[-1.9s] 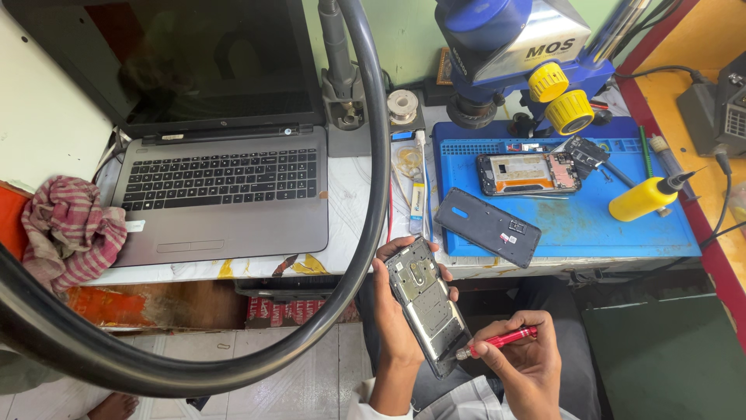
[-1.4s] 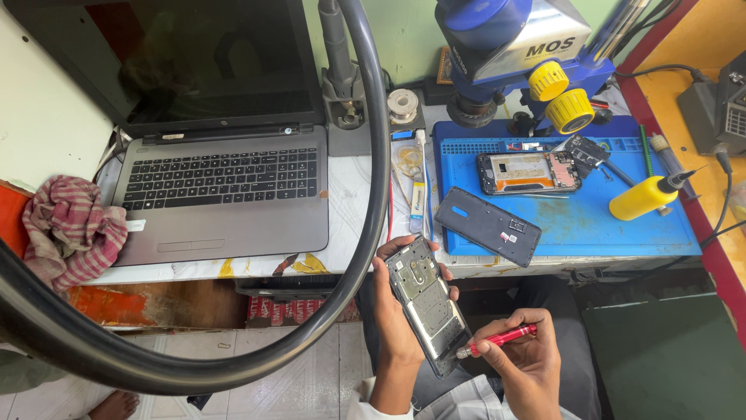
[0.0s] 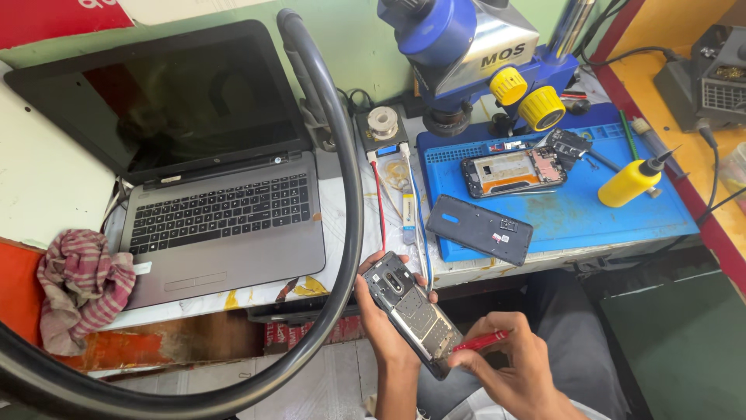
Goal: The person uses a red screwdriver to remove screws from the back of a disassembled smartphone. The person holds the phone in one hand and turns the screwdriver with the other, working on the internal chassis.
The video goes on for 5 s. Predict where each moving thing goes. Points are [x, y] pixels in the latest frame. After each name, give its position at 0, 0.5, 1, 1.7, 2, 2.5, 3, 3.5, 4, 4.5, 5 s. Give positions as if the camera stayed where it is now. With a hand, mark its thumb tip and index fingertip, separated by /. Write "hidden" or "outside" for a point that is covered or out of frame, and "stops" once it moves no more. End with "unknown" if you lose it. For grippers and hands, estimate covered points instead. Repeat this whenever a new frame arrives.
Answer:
black smartphone with exposed chassis: [413, 315] [412, 317] [412, 316] [408, 311] [402, 320] [389, 320] [398, 314] [410, 316] [409, 315] [409, 316] [387, 313]
red screwdriver: [478, 343] [473, 344] [473, 340] [462, 343] [543, 249] [536, 230] [534, 270] [472, 337] [470, 334] [472, 334] [489, 343]
left hand: [354, 279]/[381, 255] [359, 279]/[383, 258] [356, 280]/[379, 258] [349, 280]/[378, 257] [343, 288]/[379, 269] [330, 287]/[375, 276] [345, 282]/[389, 261] [360, 280]/[407, 260] [361, 282]/[403, 263] [361, 282]/[401, 264] [346, 294]/[362, 271]
right hand: [459, 352]/[483, 321] [457, 352]/[481, 320] [456, 353]/[476, 321] [453, 357]/[467, 331] [520, 255]/[555, 245] [522, 232]/[551, 222] [524, 278]/[550, 258] [467, 344]/[478, 311] [463, 343]/[475, 309] [464, 343]/[479, 312] [468, 350]/[503, 316]

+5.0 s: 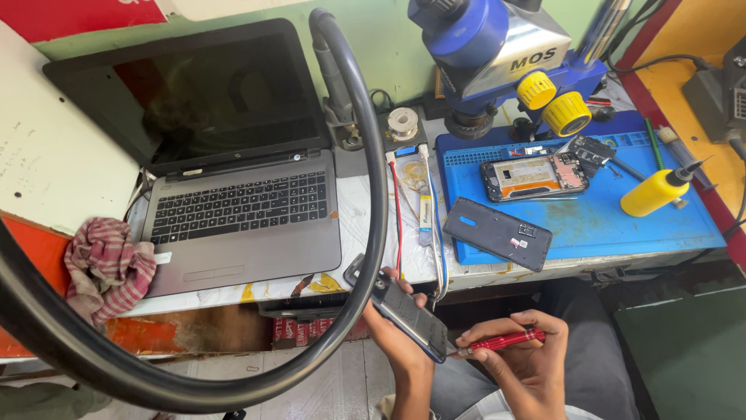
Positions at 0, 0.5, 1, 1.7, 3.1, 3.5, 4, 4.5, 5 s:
red screwdriver: [501, 342] [501, 351] [493, 386] [515, 328] [508, 331] [504, 338] [508, 344] [501, 345] [499, 343]
left hand: [360, 289]/[376, 266] [347, 316]/[351, 275] [353, 317]/[367, 278] [351, 303]/[369, 275] [353, 303]/[371, 277] [355, 303]/[376, 266] [363, 298]/[388, 258] stops
right hand: [480, 349]/[516, 316] [485, 351]/[528, 328] [513, 375]/[468, 363] [501, 337]/[531, 293] [493, 340]/[522, 303] [488, 349]/[520, 306] [481, 357]/[515, 317] [480, 362]/[510, 325] [482, 358]/[507, 318]

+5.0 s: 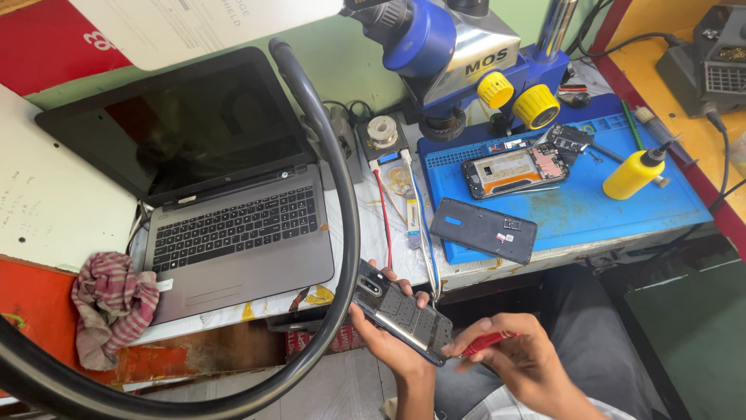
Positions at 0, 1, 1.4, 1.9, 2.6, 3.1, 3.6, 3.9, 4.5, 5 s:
red screwdriver: [485, 342] [484, 344] [478, 350] [479, 352] [524, 270] hidden hidden hidden [539, 202] [520, 202]
right hand: [470, 358]/[491, 316] [459, 364]/[485, 319] [464, 369]/[482, 330] [461, 366]/[484, 330] [499, 290]/[509, 246] [503, 245]/[478, 209] [499, 250]/[478, 215] [501, 249]/[475, 219] [513, 224]/[526, 177] [495, 215]/[518, 185]

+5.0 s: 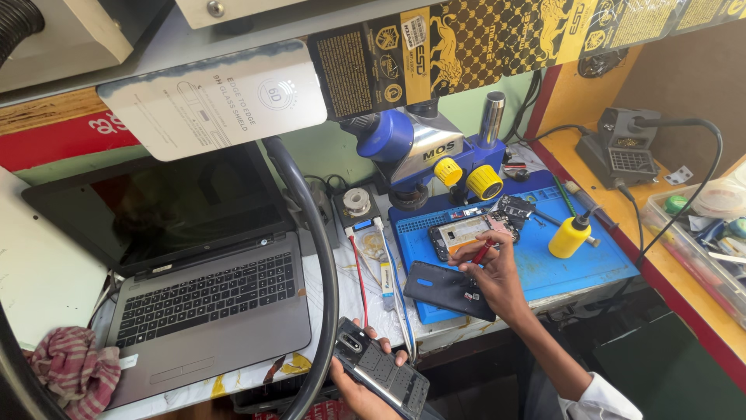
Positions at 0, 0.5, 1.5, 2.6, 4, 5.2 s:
black smartphone with exposed chassis: [379, 369] [378, 368] [363, 361] [366, 359] [373, 362] [369, 357]
red screwdriver: [481, 253] [476, 253] [466, 339] [465, 345] [444, 376] [431, 366]
left hand: [329, 358]/[355, 326] [327, 357]/[355, 325] [305, 355]/[351, 303] [311, 355]/[356, 303] [321, 352]/[362, 303] [322, 350]/[359, 301]
right hand: [462, 265]/[479, 238] [460, 263]/[473, 238] [454, 348]/[479, 308] [450, 353]/[478, 314] [438, 378]/[440, 368] [436, 378]/[441, 365]

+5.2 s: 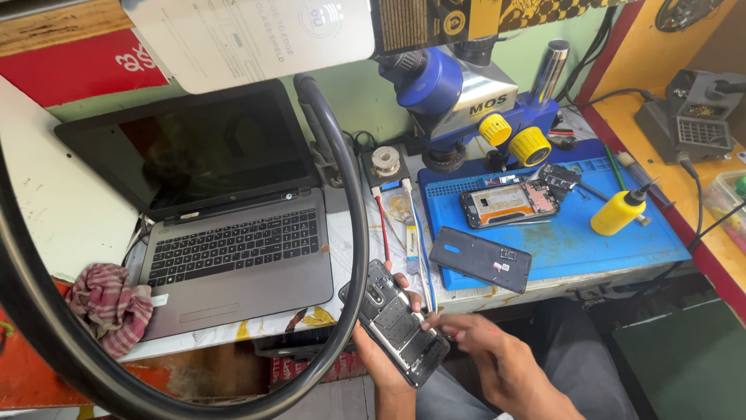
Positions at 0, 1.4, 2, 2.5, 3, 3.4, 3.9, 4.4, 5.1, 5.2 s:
red screwdriver: [459, 336] [459, 337] [459, 340] [458, 347] [464, 339] [458, 336] [461, 346] [525, 256] [506, 237] [505, 236]
right hand: [463, 347]/[471, 335] [464, 350]/[469, 337] [457, 346]/[470, 338] [458, 348]/[469, 344] [464, 343]/[470, 330] [463, 344]/[470, 336] [464, 339]/[468, 339] [507, 262]/[537, 251] [494, 242]/[514, 227] [493, 241]/[513, 227]

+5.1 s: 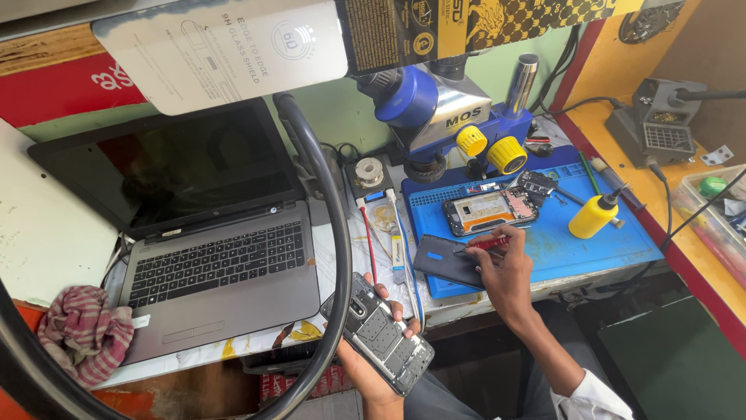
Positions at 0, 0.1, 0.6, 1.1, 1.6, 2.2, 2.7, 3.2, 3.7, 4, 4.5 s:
red screwdriver: [487, 243] [487, 242] [485, 306] [463, 335] [463, 337] [466, 337] [466, 360] [443, 370] [439, 372] [448, 386] [441, 377]
right hand: [476, 248]/[495, 233] [475, 247]/[494, 232] [478, 311]/[494, 286] [452, 346]/[466, 315] [450, 348]/[467, 319] [452, 348]/[471, 322] [453, 367]/[478, 347] [443, 376]/[459, 353] [440, 380]/[455, 362] [441, 386]/[462, 364] [439, 386]/[460, 370]

